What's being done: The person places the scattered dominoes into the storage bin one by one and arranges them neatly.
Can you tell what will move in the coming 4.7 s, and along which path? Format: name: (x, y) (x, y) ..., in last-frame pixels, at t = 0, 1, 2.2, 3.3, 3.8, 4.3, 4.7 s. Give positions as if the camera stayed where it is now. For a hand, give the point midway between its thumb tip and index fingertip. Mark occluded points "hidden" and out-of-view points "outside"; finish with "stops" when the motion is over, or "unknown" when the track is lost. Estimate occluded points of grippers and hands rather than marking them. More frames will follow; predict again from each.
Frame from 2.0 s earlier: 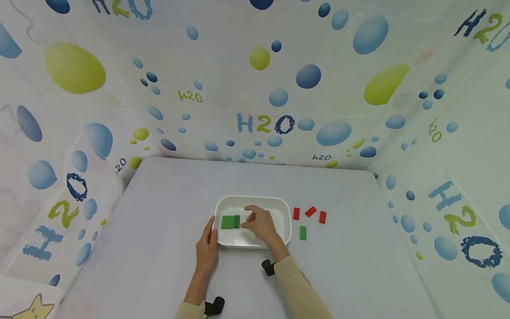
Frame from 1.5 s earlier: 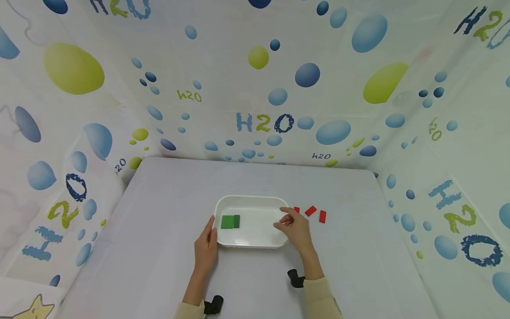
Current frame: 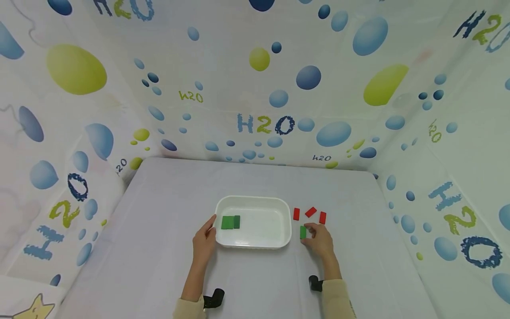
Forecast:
green domino: (303, 232) (306, 230) (316, 224) (301, 212) (286, 209) (270, 207) (260, 207)
right hand: (298, 233) (301, 232) (310, 226) (294, 213) (279, 211) (264, 208) (253, 209)

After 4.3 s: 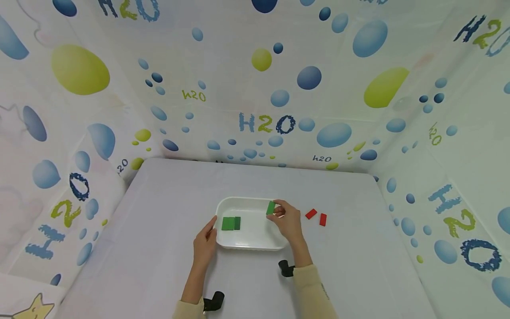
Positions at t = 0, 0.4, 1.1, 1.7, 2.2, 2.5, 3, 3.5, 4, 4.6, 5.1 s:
green domino: (271, 208) (260, 208) (247, 214) (246, 220) (244, 223) stops
right hand: (264, 209) (254, 210) (241, 215) (239, 221) (239, 223) (238, 224) (237, 224) (237, 223) (238, 220) (255, 202) (312, 197)

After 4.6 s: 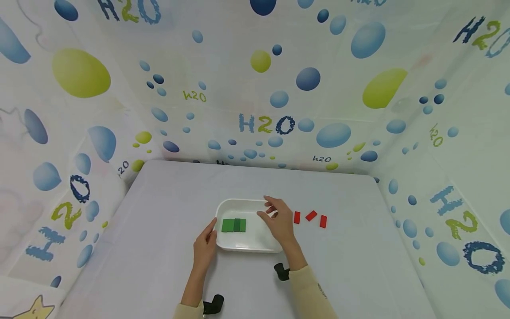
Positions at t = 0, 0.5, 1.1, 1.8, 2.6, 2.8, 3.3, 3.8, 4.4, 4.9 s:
red domino: (324, 222) (324, 222) (324, 222) (323, 222) (324, 221) (325, 220) (331, 221) (331, 220) (325, 210) (313, 204)
right hand: (255, 204) (311, 198) (321, 219) (318, 222) (318, 221) (320, 221) (325, 222) (325, 220) (318, 210) (307, 204)

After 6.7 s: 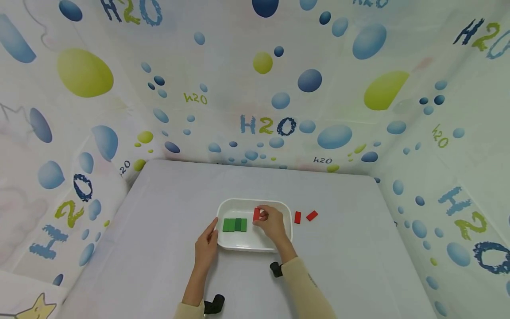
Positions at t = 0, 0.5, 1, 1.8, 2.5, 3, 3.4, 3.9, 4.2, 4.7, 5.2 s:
red domino: (257, 214) (252, 220) (250, 222) stops
right hand: (249, 215) (245, 220) (244, 223) (243, 225) (243, 225) (243, 225) (245, 219) (260, 203) (287, 191) (316, 194) (317, 209)

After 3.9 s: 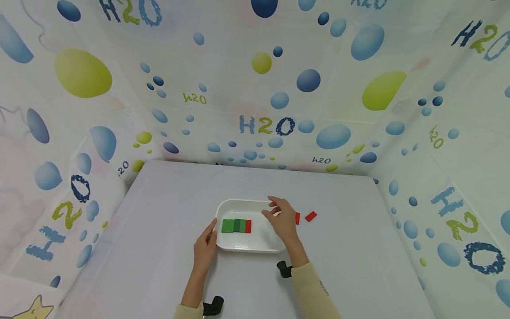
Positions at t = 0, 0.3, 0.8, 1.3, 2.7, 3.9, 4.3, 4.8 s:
right hand: (260, 204) (287, 192) (315, 195) (317, 210) (306, 216) (304, 219) (307, 219) (307, 213)

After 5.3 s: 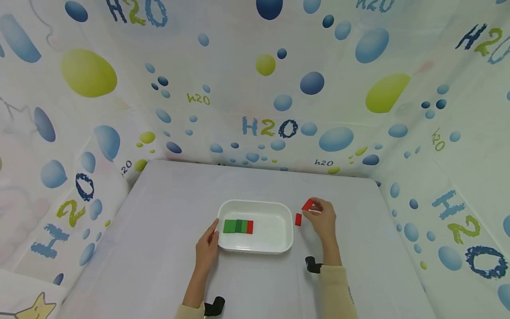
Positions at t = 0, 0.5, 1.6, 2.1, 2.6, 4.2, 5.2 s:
red domino: (308, 205) (290, 203) (260, 222) (257, 226) stops
right hand: (301, 205) (283, 203) (253, 222) (251, 227) (249, 228) (295, 194) (301, 216)

